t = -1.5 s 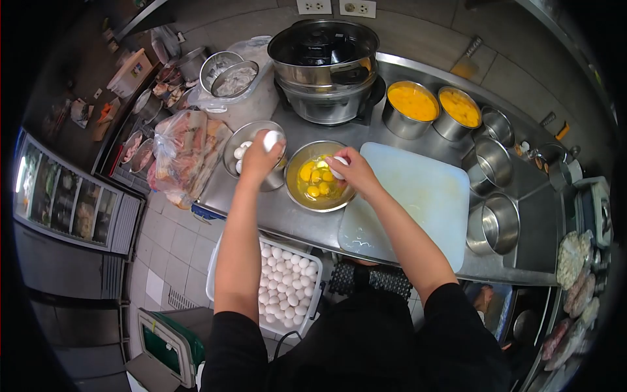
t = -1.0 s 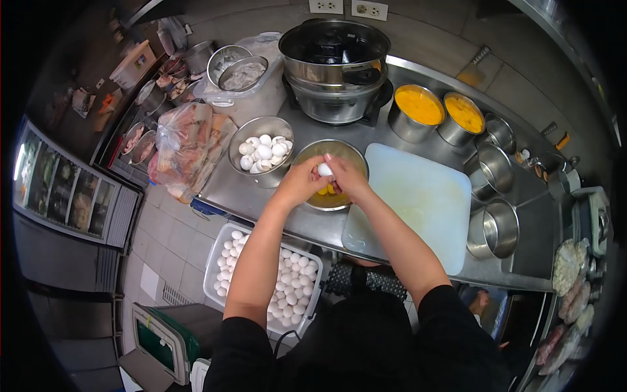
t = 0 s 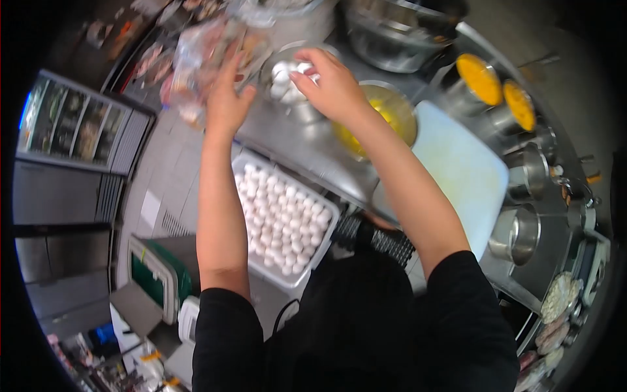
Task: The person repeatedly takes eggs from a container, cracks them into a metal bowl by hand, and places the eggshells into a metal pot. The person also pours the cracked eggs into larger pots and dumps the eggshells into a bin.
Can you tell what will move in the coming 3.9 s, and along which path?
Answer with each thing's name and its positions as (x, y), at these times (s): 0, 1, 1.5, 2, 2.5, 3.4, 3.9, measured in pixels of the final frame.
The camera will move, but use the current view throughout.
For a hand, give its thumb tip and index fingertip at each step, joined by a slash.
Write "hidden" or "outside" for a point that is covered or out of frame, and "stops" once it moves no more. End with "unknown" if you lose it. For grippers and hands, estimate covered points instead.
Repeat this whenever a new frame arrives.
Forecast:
white egg: hidden (279, 224) (406, 193) (392, 137) (388, 96) hidden hidden
white egg: hidden (327, 241) (432, 206) (411, 142) (421, 96) (374, 120) (342, 52)
left hand: (252, 89)/(245, 58) (278, 221)/(282, 212) (412, 198)/(409, 181) (394, 124)/(400, 133) (393, 102)/(388, 88) (378, 130)/(380, 106) (338, 71)/(338, 41)
right hand: (294, 72)/(300, 56) (326, 243)/(323, 231) (428, 209)/(443, 193) (401, 143)/(401, 124) (404, 104)/(406, 84) (379, 103)/(375, 113) (337, 44)/(343, 33)

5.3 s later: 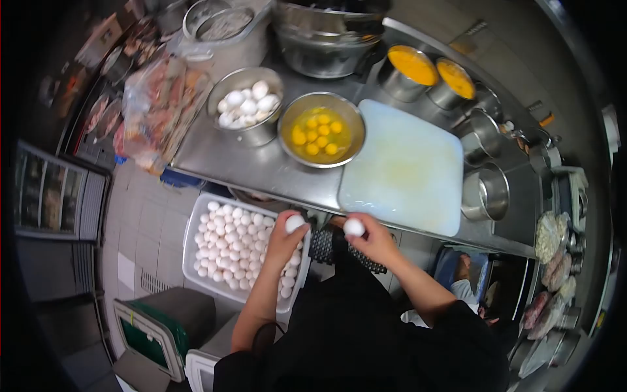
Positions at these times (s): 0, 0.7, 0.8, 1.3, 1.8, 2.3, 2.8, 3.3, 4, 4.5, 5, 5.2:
white egg: (295, 224) (354, 149) (347, 143) (329, 121) (252, 92) hidden hidden hidden hidden hidden hidden hidden
white egg: (354, 227) (374, 152) (363, 143) (354, 107) (347, 114) (325, 123) (314, 87) hidden hidden hidden hidden hidden
white egg: hidden hidden hidden hidden hidden hidden hidden hidden (279, 282) (328, 215) (366, 163) (357, 144)
white egg: hidden hidden hidden hidden hidden hidden hidden hidden (285, 269) (386, 215) (405, 175) (378, 149)
left hand: (305, 224)/(297, 214) (353, 135)/(360, 145) (346, 129)/(353, 142) (335, 128)/(334, 128) (266, 97)/(247, 76) (329, 132)/(325, 113) (306, 99)/(312, 74) (206, 220)/(201, 213) (275, 286)/(272, 275) (342, 215)/(328, 199) (376, 155)/(371, 155) (353, 127)/(362, 134)
right hand: (348, 235)/(350, 215) (366, 153)/(364, 137) (355, 146)/(350, 132) (347, 121)/(336, 108) (341, 99)/(339, 100) (327, 104)/(318, 125) (307, 90)/(316, 80) (256, 214)/(251, 200) (287, 274)/(282, 264) (382, 222)/(385, 198) (400, 176)/(404, 161) (370, 149)/(368, 134)

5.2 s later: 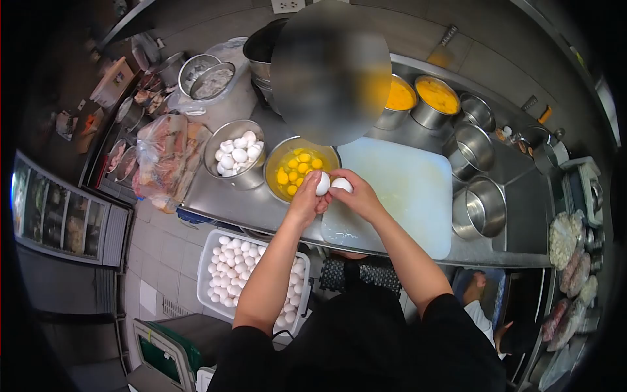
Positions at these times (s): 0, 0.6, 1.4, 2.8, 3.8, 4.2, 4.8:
white egg: (322, 183) (301, 165) hidden hidden hidden hidden hidden
white egg: (341, 185) (319, 157) (298, 164) hidden hidden hidden hidden
white egg: hidden hidden hidden hidden (326, 228) (327, 195) (299, 166)
white egg: hidden hidden hidden hidden (370, 225) (359, 203) (319, 156)
left hand: (316, 169)/(327, 174) (306, 160)/(309, 163) (303, 172)/(301, 154) (247, 284)/(241, 276) (337, 232)/(323, 216) (332, 191)/(330, 193) (308, 164)/(309, 163)
right hand: (331, 187)/(332, 173) (314, 166)/(306, 151) (301, 147)/(298, 166) (259, 276)/(255, 269) (362, 230)/(372, 210) (350, 204)/(356, 187) (315, 166)/(306, 152)

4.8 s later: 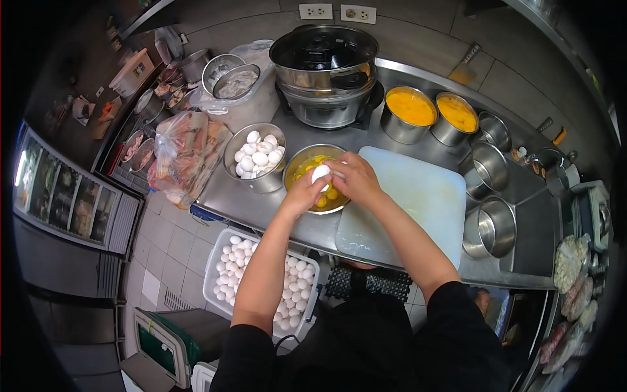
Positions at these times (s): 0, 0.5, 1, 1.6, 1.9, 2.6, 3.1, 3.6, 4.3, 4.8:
white egg: (320, 175) (260, 155) hidden hidden hidden hidden hidden hidden hidden hidden
white egg: (341, 167) (333, 175) (314, 174) (258, 134) hidden hidden hidden hidden hidden hidden
white egg: hidden hidden hidden hidden hidden (238, 271) (301, 253) (358, 225) (319, 171) (277, 152)
white egg: hidden hidden hidden hidden hidden (266, 278) (369, 256) (391, 226) (339, 165) (328, 171)
left hand: (329, 174)/(330, 173) (266, 151)/(244, 136) (317, 183)/(316, 165) (253, 148)/(245, 123) (206, 237)/(200, 231) (239, 275)/(236, 266) (311, 255)/(304, 242) (366, 225)/(355, 214) (324, 164)/(327, 169) (286, 154)/(274, 136)
right hand: (335, 176)/(328, 162) (336, 157)/(329, 165) (315, 161)/(318, 168) (260, 120)/(272, 106) (247, 244)/(244, 234) (264, 283)/(266, 271) (362, 260)/(370, 242) (383, 225)/(392, 211) (333, 174)/(327, 160) (330, 153)/(322, 164)

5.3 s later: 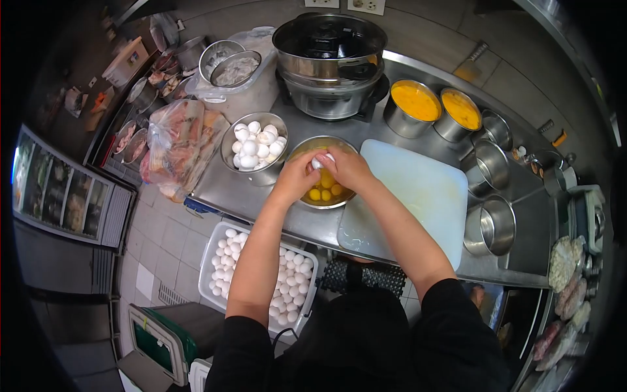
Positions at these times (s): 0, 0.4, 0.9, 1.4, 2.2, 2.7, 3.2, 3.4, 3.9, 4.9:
white egg: (321, 161) (261, 126) hidden hidden hidden hidden hidden hidden hidden hidden
white egg: hidden hidden hidden (240, 258) (365, 228) (339, 185) (322, 167) (291, 143) hidden hidden
white egg: hidden hidden hidden (264, 265) (396, 236) (354, 185) (346, 159) (346, 163) (325, 165) hidden
left hand: (317, 172)/(322, 151) (248, 137)/(239, 115) (236, 256)/(232, 250) (245, 260)/(238, 253) (374, 230)/(365, 217) (339, 171)/(344, 181) (335, 164)/(329, 158) (306, 144)/(285, 133) (327, 174)/(326, 155) (195, 225)/(192, 220)
right hand: (318, 155)/(327, 153) (258, 113)/(276, 89) (252, 260)/(249, 254) (264, 266)/(263, 260) (391, 240)/(401, 224) (347, 186)/(345, 171) (337, 172)/(332, 154) (335, 161)/(341, 144) (327, 149)/(319, 165) (241, 250)/(237, 236)

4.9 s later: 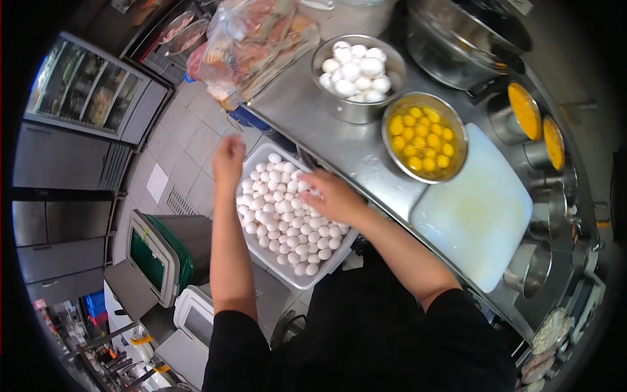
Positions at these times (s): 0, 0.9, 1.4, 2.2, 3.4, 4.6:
white egg: hidden (307, 226) (452, 224) (452, 148) hidden hidden
white egg: hidden (345, 256) (475, 241) (464, 155) (443, 132) hidden
left hand: (243, 143)/(241, 135) (314, 226)/(311, 215) (456, 231)/(457, 211) (470, 147)/(460, 147) (440, 144)/(451, 123) (287, 209)/(283, 197)
right hand: (303, 195)/(301, 174) (345, 259)/(342, 244) (468, 242)/(487, 231) (458, 154)/(459, 133) (446, 120)/(446, 125) (298, 190)/(301, 179)

